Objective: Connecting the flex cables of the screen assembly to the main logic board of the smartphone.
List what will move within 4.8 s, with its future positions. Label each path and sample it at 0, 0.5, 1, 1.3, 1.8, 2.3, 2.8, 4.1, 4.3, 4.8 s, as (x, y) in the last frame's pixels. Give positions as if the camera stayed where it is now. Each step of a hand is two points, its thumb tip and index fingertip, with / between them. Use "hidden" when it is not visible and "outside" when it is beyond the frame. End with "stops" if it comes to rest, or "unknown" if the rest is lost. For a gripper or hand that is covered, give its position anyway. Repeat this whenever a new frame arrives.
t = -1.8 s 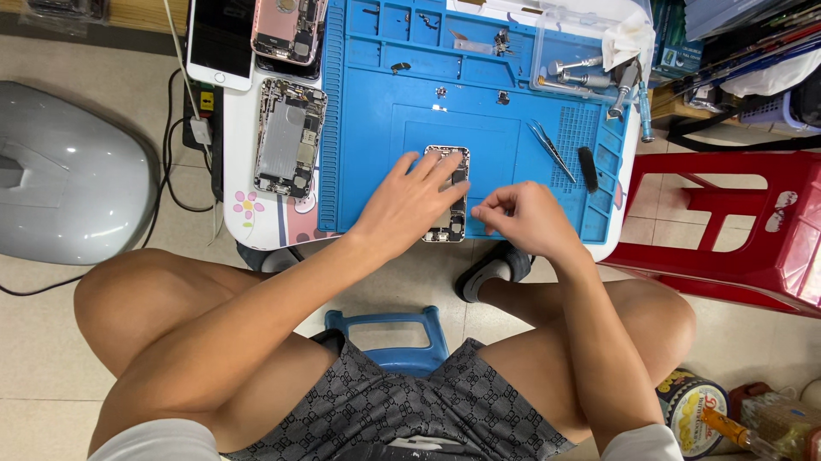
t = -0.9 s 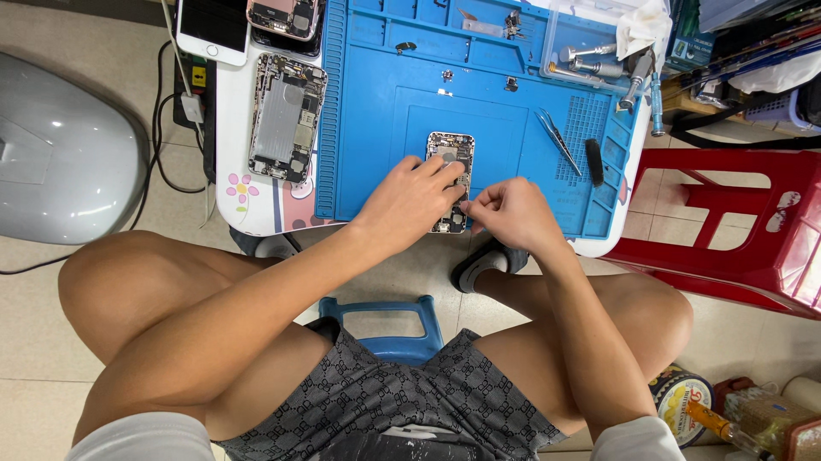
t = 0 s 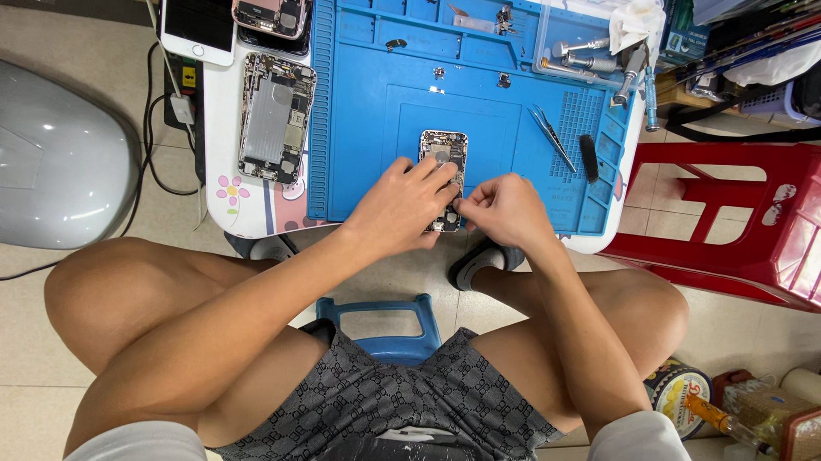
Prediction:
small black flex cable component: (396, 44) (396, 44) (396, 44) (396, 44) (401, 46) (439, 133) hidden hidden hidden hidden
left hand: (435, 234)/(454, 188) (434, 234)/(451, 190) (442, 177)/(442, 153) (393, 64)/(389, 37) (395, 56)/(386, 48) (422, 133)/(422, 142) (437, 157)/(430, 167) (434, 143)/(427, 147) (434, 140)/(428, 148) (423, 173)/(425, 152)
right hand: (458, 206)/(468, 220) (466, 207)/(466, 216) (473, 209)/(469, 218) (468, 206)/(477, 216) (471, 204)/(476, 216) (481, 182)/(490, 189) (468, 180)/(473, 181) (450, 197)/(445, 157) (451, 196)/(446, 156) (448, 188)/(451, 157)

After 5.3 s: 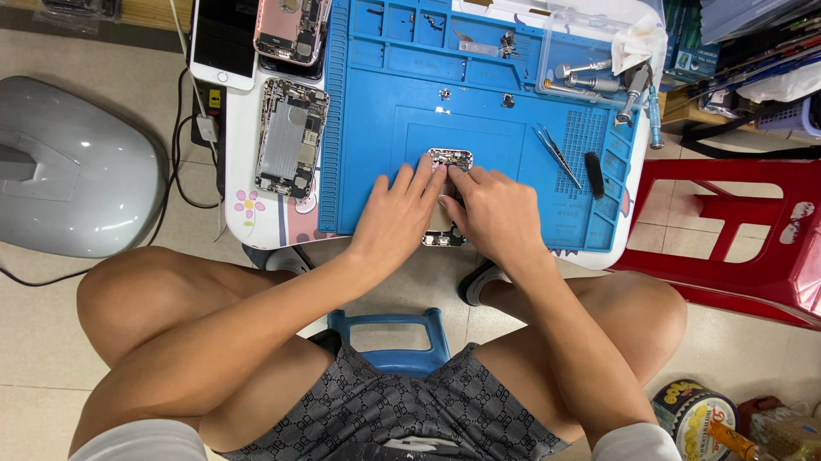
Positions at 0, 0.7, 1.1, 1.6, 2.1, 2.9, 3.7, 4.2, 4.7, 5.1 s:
right hand: (448, 200)/(452, 175) (448, 186)/(449, 164) (447, 184)/(440, 168) (448, 182)/(439, 168) (453, 182)/(441, 168) (449, 177)/(439, 167) (448, 178)/(439, 168) (447, 178)/(439, 171) (445, 181)/(439, 165) (448, 181)/(440, 163)

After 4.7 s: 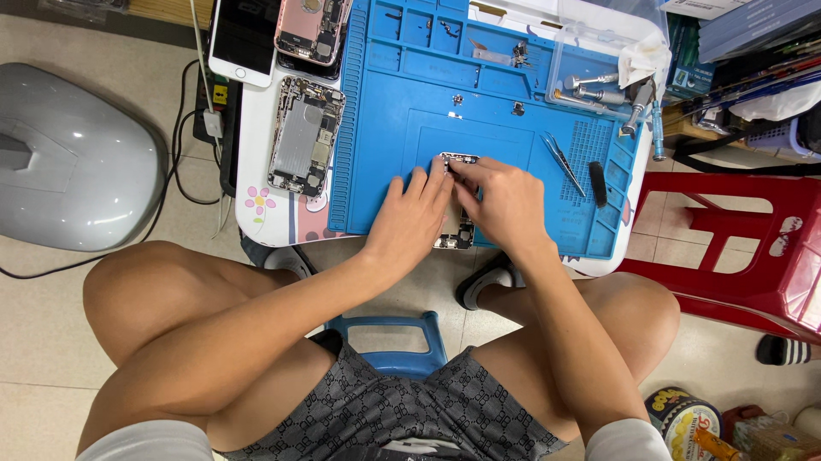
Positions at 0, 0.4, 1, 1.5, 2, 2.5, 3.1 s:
left hand: (445, 217)/(447, 176) (444, 217)/(447, 174) (445, 216)/(448, 171) (446, 216)/(448, 172) (446, 217)/(451, 173) (446, 218)/(459, 174) (447, 218)/(463, 176)
right hand: (457, 185)/(451, 169) (460, 185)/(452, 167) (461, 157)/(465, 146) (457, 164)/(463, 154) (458, 160)/(461, 156) (494, 160)/(488, 156) (501, 168)/(496, 162)

